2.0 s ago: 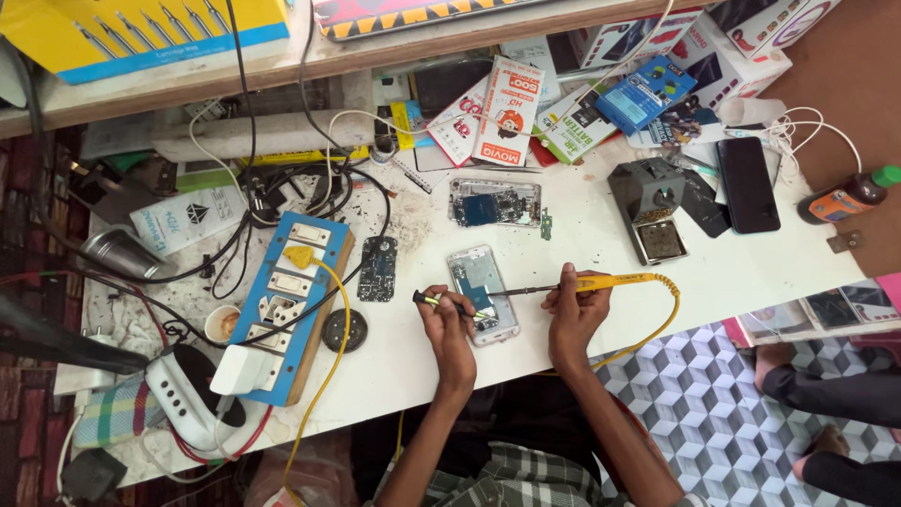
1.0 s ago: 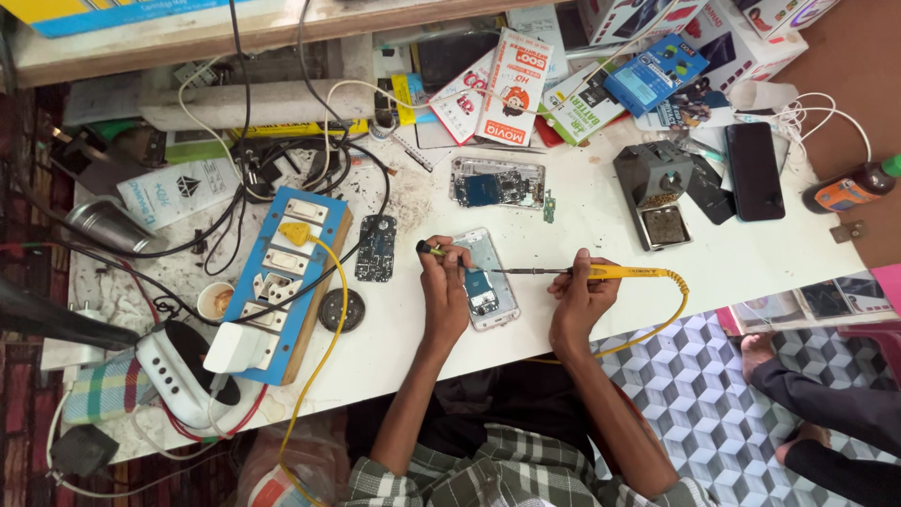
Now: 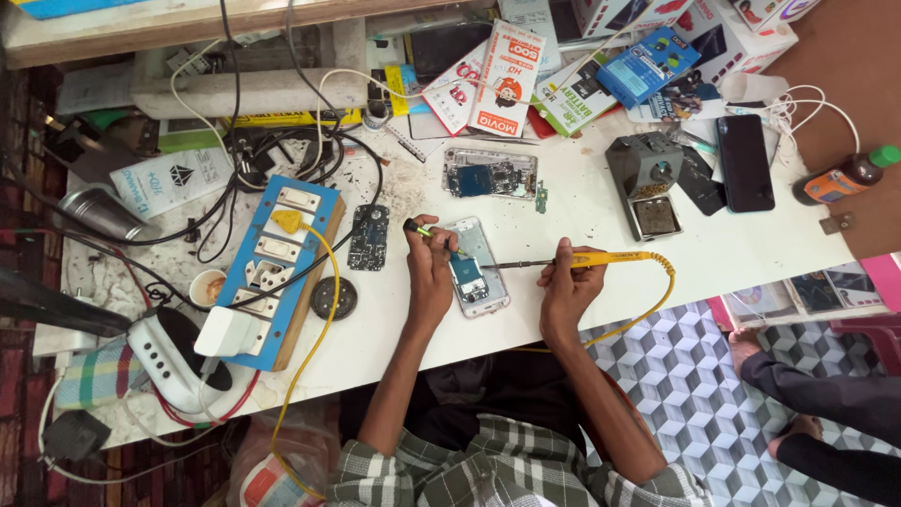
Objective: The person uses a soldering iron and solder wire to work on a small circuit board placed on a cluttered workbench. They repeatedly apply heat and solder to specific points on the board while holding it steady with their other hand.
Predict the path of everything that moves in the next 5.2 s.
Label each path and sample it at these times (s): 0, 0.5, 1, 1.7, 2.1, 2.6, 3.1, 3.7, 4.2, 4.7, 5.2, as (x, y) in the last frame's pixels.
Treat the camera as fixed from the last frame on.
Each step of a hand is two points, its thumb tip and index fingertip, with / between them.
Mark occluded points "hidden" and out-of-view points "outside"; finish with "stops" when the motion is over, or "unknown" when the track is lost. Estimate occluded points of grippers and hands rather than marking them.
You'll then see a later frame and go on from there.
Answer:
left hand: (437, 231)/(438, 223) (440, 227)/(435, 203) (441, 230)/(435, 203) (440, 228)/(436, 203) (440, 227)/(436, 202) (439, 231)/(434, 201) (438, 226)/(436, 204) (438, 226)/(434, 208) (435, 230)/(419, 195) (446, 230)/(405, 197) (444, 232)/(408, 197)

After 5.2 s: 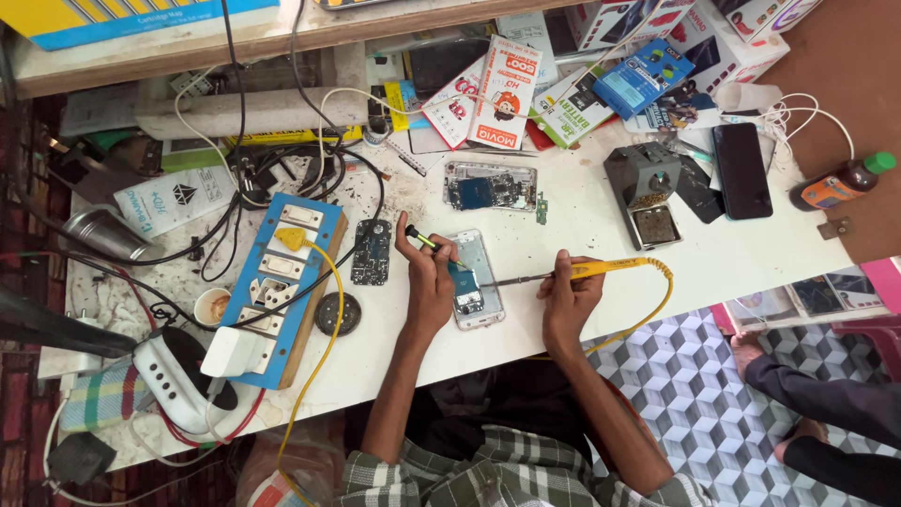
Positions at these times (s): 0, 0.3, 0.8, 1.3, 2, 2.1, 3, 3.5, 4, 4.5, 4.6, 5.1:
yellow soldering iron: (579, 270) (578, 268) (574, 265) (576, 267) (592, 272) (592, 271) (600, 254) (587, 248) (572, 255) (573, 262) stops
right hand: (566, 254)/(569, 261) (563, 251)/(567, 260) (557, 251)/(561, 258) (560, 252)/(563, 259) (583, 255)/(583, 262) (580, 257)/(583, 264) (596, 244)/(588, 262) (581, 233)/(571, 243) (566, 240)/(562, 246) (563, 250)/(560, 258) stops

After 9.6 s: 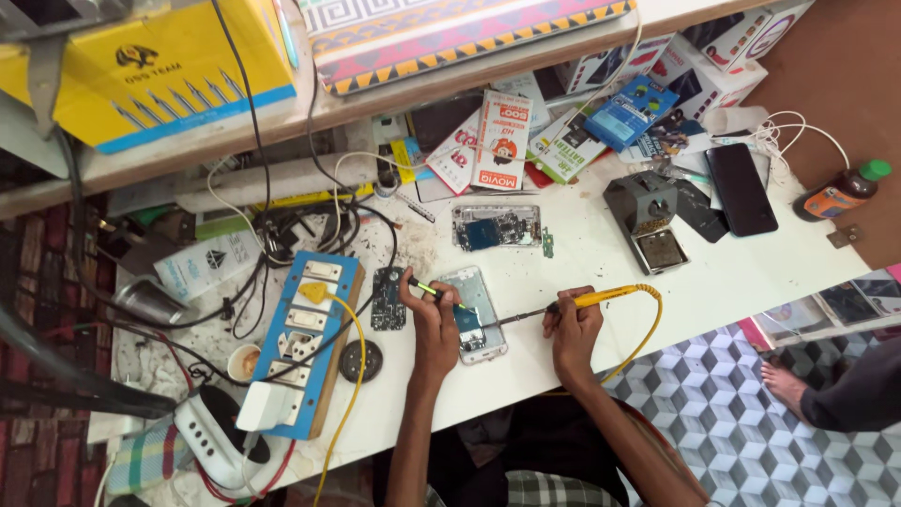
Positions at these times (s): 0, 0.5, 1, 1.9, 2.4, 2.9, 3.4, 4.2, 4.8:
left hand: (448, 295)/(416, 270) (447, 296)/(416, 266) (448, 315)/(416, 281) (451, 305)/(420, 281) (454, 307)/(430, 280) (448, 299)/(421, 276) (447, 305)/(416, 277) (444, 312)/(414, 279) (444, 312)/(413, 280)

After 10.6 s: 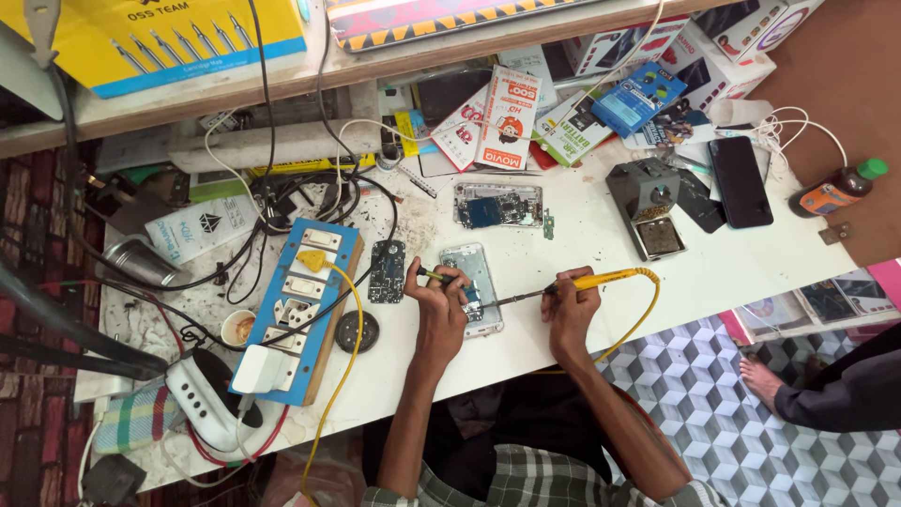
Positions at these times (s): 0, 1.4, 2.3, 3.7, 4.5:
right hand: (564, 275)/(563, 282) (570, 277)/(569, 280) (569, 277)/(569, 286) (575, 275)/(575, 284) (584, 274)/(579, 285)

